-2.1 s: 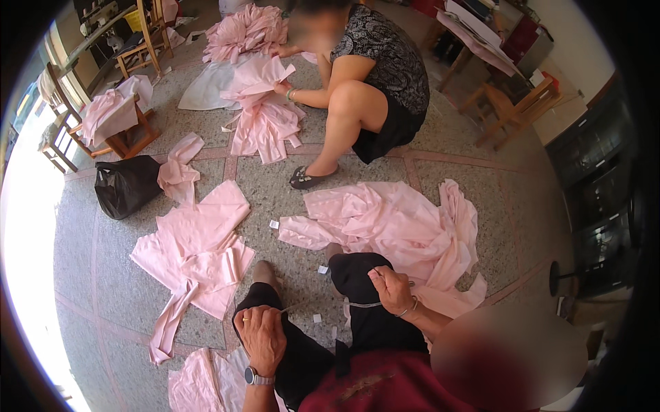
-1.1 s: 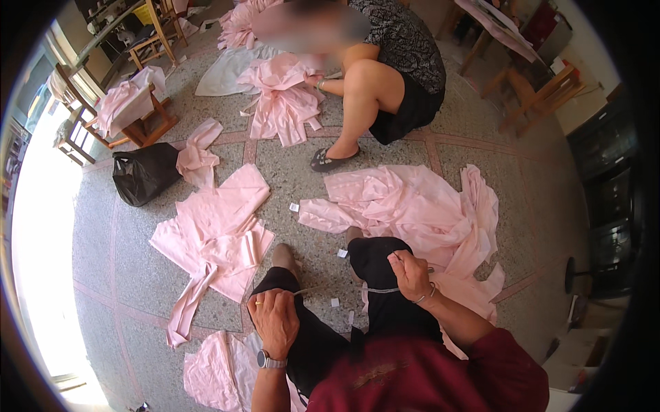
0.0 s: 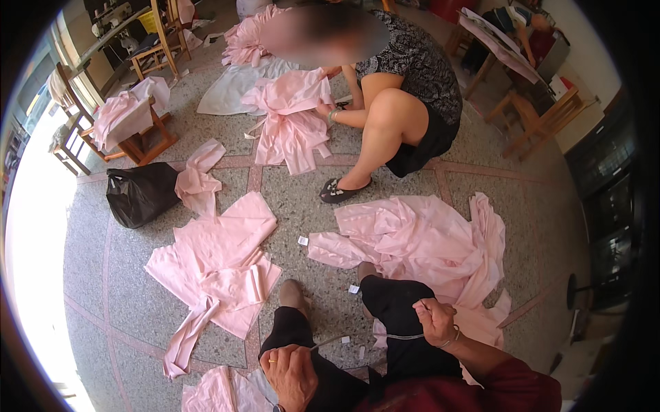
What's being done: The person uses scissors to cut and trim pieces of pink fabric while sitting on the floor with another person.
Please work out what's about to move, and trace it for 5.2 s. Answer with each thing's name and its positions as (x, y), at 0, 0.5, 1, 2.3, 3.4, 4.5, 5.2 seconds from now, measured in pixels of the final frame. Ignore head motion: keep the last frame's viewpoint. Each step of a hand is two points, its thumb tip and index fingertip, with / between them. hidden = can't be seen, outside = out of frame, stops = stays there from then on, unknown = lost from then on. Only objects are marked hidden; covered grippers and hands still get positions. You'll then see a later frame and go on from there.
metal thread snips with cord: (424, 305) (424, 304) (421, 305) hidden (415, 282) (436, 274) (421, 305)
pink garment with pale lining: (404, 237) (404, 237) (404, 237) (426, 249) (421, 241) (411, 240) (418, 258)
left hand: (307, 354)/(309, 354) (306, 352)/(307, 351) (305, 350)/(305, 349) (355, 306)/(355, 307) (330, 305)/(327, 307) (354, 287)/(354, 278) (389, 249)/(388, 256)
right hand: (417, 307)/(419, 307) (418, 306)/(419, 307) (414, 307)/(417, 307) (447, 281)/(446, 280) (417, 287)/(414, 287) (442, 279)/(438, 272) (423, 308)/(422, 302)

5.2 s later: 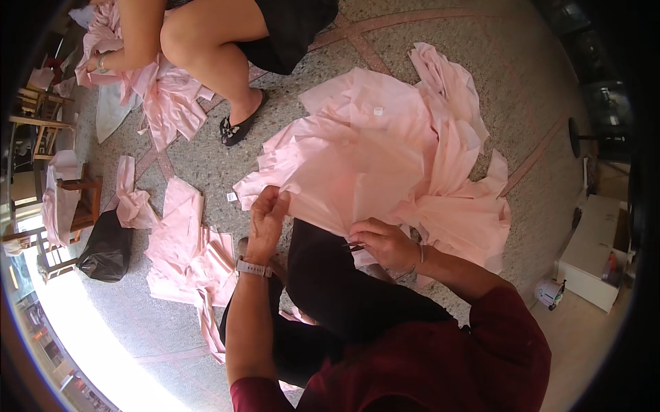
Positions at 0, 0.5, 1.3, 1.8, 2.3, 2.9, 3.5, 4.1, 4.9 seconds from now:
metal thread snips with cord: (355, 245) (334, 169) (345, 35) hidden hidden hidden hidden hidden (529, 123)
pink garment with pale lining: (340, 175) (293, 207) (239, 213) (224, 229) (198, 297) (182, 240) (315, 83) (343, 177) (351, 182)
left hand: (285, 192)/(291, 198) (234, 214)/(246, 216) (122, 262)/(141, 263) (135, 263)/(149, 264) (105, 280)/(107, 278) (72, 290)/(55, 279) (78, 275)/(72, 275) (254, 247)/(247, 231) (327, 259)/(328, 261)
right hand: (360, 246)/(354, 241) (325, 190)/(325, 174) (344, 59)/(347, 52) unknown

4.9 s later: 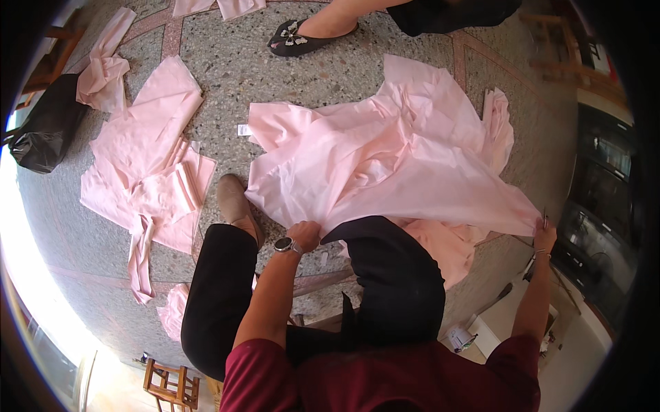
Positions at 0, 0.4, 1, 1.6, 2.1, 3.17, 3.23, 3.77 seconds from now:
metal thread snips with cord: (544, 219) (515, 223) (422, 150) (340, 181) hidden (400, 141) (395, 134) (433, 149)
pink garment with pale lining: (382, 170) (370, 169) (357, 168) (403, 160) (278, 161) (300, 166) (297, 168) (307, 164)
left hand: (315, 236)/(315, 237) (312, 238)/(312, 237) (282, 248)/(284, 244) (331, 215)/(324, 177) (172, 188)/(156, 180) (122, 210)/(107, 204) (118, 213)/(104, 207) (106, 235)/(88, 226)
right hand: (539, 218)/(543, 221) (511, 229)/(515, 231) (424, 161)/(429, 142) (342, 190)/(342, 183) (403, 181)/(401, 180) (405, 151)/(403, 149) (401, 142)/(398, 142) (432, 156)/(433, 153)

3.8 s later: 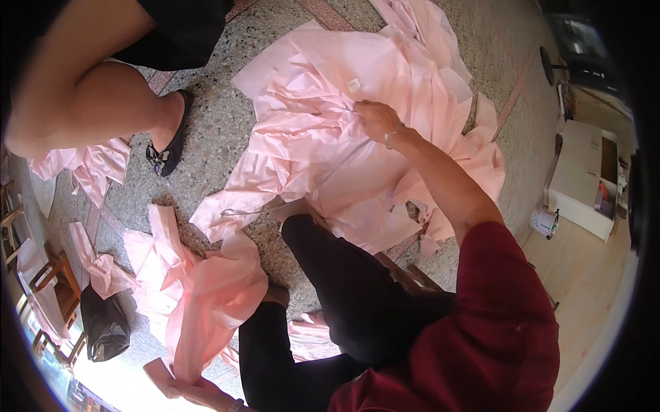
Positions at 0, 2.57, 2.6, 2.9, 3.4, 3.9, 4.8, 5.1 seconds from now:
metal thread snips with cord: (352, 109) (374, 345) (398, 360) (446, 315) (437, 311) (435, 292) (414, 303) (412, 302)
pink garment with pale lining: (237, 257) (293, 407) (299, 411) (322, 359) (319, 358) (326, 322) (329, 344) (328, 345)
left hand: (180, 375)/(170, 374) outside outside (339, 399)/(332, 387) (344, 400)/(332, 390) (347, 393)/(335, 386) (343, 387)/(340, 381) (343, 388)/(341, 385)
right hand: (357, 118)/(356, 113) (379, 337)/(346, 354) (397, 349)/(363, 367) (458, 311)/(446, 314) (453, 320)/(446, 315) (458, 295)/(450, 293) (408, 316)/(407, 309) (409, 316)/(402, 308)

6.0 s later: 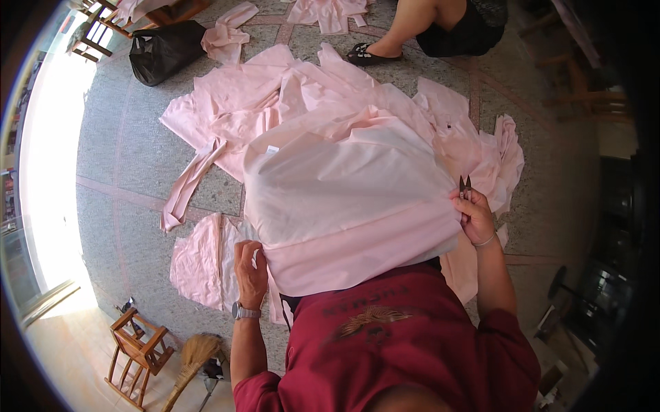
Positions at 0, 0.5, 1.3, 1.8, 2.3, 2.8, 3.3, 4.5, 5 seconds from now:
metal thread snips with cord: (465, 188) (463, 183) (459, 178) (543, 161) (388, 158) (386, 180) (361, 185) (367, 212) (367, 211)
pink garment with pale lining: (349, 194) (344, 194) (339, 183) (351, 233) (322, 202) (322, 197) (329, 173) (316, 183) (314, 182)
left hand: (255, 254)/(257, 245) (310, 280)/(313, 250) (282, 252)/(288, 237) (243, 300)/(245, 282) (231, 247)/(239, 257) (237, 242)/(224, 218) (368, 241)/(361, 223) (324, 194)/(364, 194) (325, 192)/(366, 193)
right hand: (455, 200)/(452, 198) (452, 195)/(448, 191) (456, 176)/(447, 170) (511, 163)/(502, 172) (382, 174)/(380, 183) (390, 205)/(377, 197) (372, 195)/(357, 189) (372, 224)/(364, 232) (372, 222)/(365, 229)

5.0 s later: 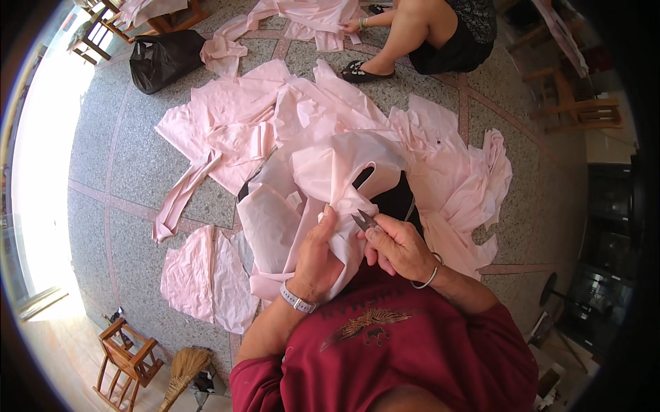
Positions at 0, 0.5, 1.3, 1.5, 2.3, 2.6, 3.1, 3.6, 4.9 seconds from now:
metal thread snips with cord: (365, 221) (364, 221) (364, 222) (365, 222) (364, 223) (363, 222) (360, 208) (390, 199) (370, 228)
pink garment with pale lining: (315, 194) (314, 193) (313, 194) (313, 194) (315, 194) (315, 194) (315, 181) (322, 182) (315, 200)
left hand: (326, 203)/(364, 204) (326, 204)/(364, 208) (326, 205)/(364, 209) (327, 205)/(364, 209) (333, 207)/(362, 217) (335, 205)/(362, 213) (339, 207)/(363, 217) (348, 208)/(365, 210) (341, 219)/(359, 225)
right hand: (370, 232)/(363, 239) (368, 232)/(363, 236) (366, 235)/(368, 238) (366, 234)/(367, 236) (364, 230)/(361, 230) (365, 231)/(361, 223) (360, 221)/(357, 226) (371, 208)/(375, 204) (377, 240)/(367, 240)

